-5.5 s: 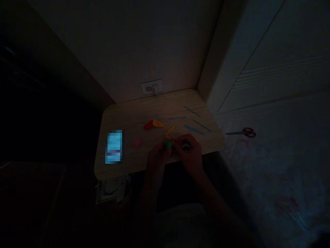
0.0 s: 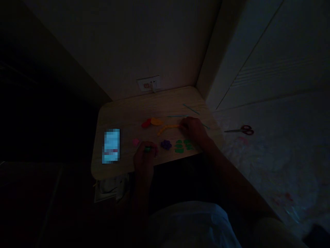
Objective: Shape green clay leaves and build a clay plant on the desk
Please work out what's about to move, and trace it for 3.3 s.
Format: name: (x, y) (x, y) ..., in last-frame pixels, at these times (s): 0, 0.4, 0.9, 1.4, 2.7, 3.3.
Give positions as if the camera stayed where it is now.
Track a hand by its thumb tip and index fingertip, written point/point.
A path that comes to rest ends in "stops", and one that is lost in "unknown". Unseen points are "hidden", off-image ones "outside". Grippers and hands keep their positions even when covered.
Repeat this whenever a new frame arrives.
green clay piece: (148, 149) (147, 148) (154, 144) (152, 143) (152, 145) (164, 145)
left hand: (155, 147)/(155, 148) (156, 147)/(155, 149) (160, 143)/(161, 145) (160, 142)/(161, 143) (159, 145)/(160, 145) (170, 146)/(167, 142)

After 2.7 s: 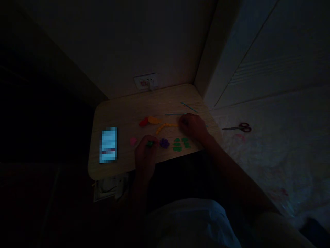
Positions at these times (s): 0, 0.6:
green clay piece: (150, 144) (162, 144)
left hand: (157, 143)/(158, 144) (168, 144)/(165, 141)

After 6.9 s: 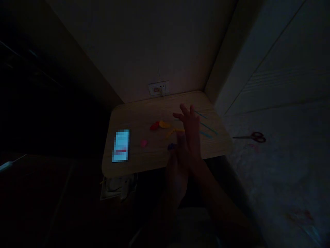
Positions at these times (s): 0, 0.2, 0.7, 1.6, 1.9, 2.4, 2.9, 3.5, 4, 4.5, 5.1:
green clay piece: hidden (181, 150) (179, 145) (177, 136) (173, 140) (173, 145) (172, 145) (172, 148) (177, 147) (191, 135) (187, 135)
right hand: (174, 131)/(171, 115) (191, 121)/(186, 116) (172, 142)/(172, 133) (179, 139)/(176, 135) (175, 141)/(172, 145) (172, 146)/(173, 156) (174, 145)/(172, 153) (174, 146)/(177, 157) (186, 140)/(188, 149) (191, 133)/(187, 130) (186, 135)/(185, 132)

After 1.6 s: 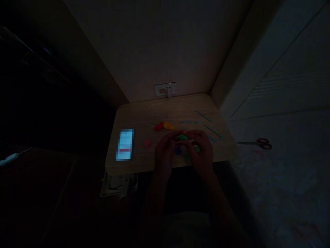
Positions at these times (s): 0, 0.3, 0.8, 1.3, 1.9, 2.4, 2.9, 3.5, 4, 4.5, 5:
green clay piece: (182, 138) (178, 141) (178, 146) (178, 146) (178, 149) (182, 149) (196, 137) (192, 137) (186, 138) (179, 144) (178, 144)
left hand: (177, 140)/(179, 132) (180, 143)/(181, 137) (180, 146)/(177, 144) (180, 150)/(177, 142) (184, 155)/(182, 146) (174, 148)/(175, 149) (169, 142)/(170, 141) (165, 145)/(169, 145) (163, 145)/(167, 139) (183, 145)/(182, 141) (179, 145)/(174, 139)
right hand: (184, 140)/(182, 137) (180, 143)/(177, 146) (177, 148)/(178, 157) (180, 146)/(177, 154) (180, 148)/(182, 159) (192, 142)/(193, 151) (196, 135)/(192, 132) (192, 137)/(191, 134) (187, 139)/(185, 135) (178, 147)/(181, 143) (181, 145)/(181, 143)

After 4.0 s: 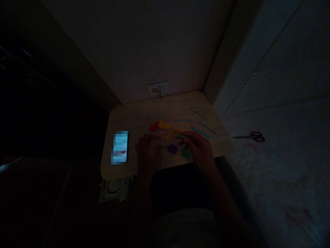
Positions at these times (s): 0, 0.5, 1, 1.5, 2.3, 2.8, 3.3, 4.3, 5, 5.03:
green clay piece: (181, 136) (174, 144) (173, 143) (173, 145) (173, 148) (171, 142) hidden hidden (181, 143) (180, 143)
left hand: (159, 145)/(163, 139) (178, 144)/(177, 140) (173, 144)/(168, 139) (175, 147)/(178, 147) (174, 148)/(172, 147) (175, 141)/(173, 137) (185, 148)/(182, 135) (179, 152)/(190, 133) (183, 145)/(177, 138) (182, 145)/(176, 138)
right hand: (182, 138)/(179, 134) (173, 146)/(176, 142) (175, 144)/(176, 143) (176, 147)/(176, 145) (173, 150)/(172, 150) (174, 144)/(174, 144) (184, 126)/(183, 113) (194, 125)/(195, 103) (205, 121)/(191, 121) (203, 121)/(190, 124)

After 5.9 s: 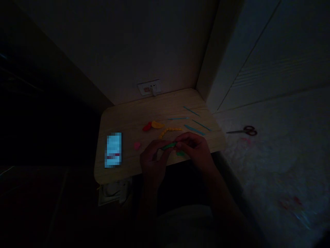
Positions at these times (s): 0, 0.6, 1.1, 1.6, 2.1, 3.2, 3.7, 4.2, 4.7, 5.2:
left hand: (173, 148)/(172, 145) (172, 148)/(173, 145) (172, 149)/(174, 146) (172, 151)/(172, 147) (170, 150)/(172, 149) (174, 153)/(168, 147) (174, 149)/(172, 145) (172, 146)/(168, 144) (168, 146)/(165, 147) (167, 145)/(164, 144)
right hand: (174, 144)/(176, 142) (171, 145)/(174, 147) (170, 148)/(174, 148) (173, 145)/(176, 148) (172, 150)/(171, 151) (171, 150)/(170, 149) (174, 147)/(172, 146) (173, 146)/(171, 146) (168, 149)/(168, 148) (168, 149)/(168, 149)

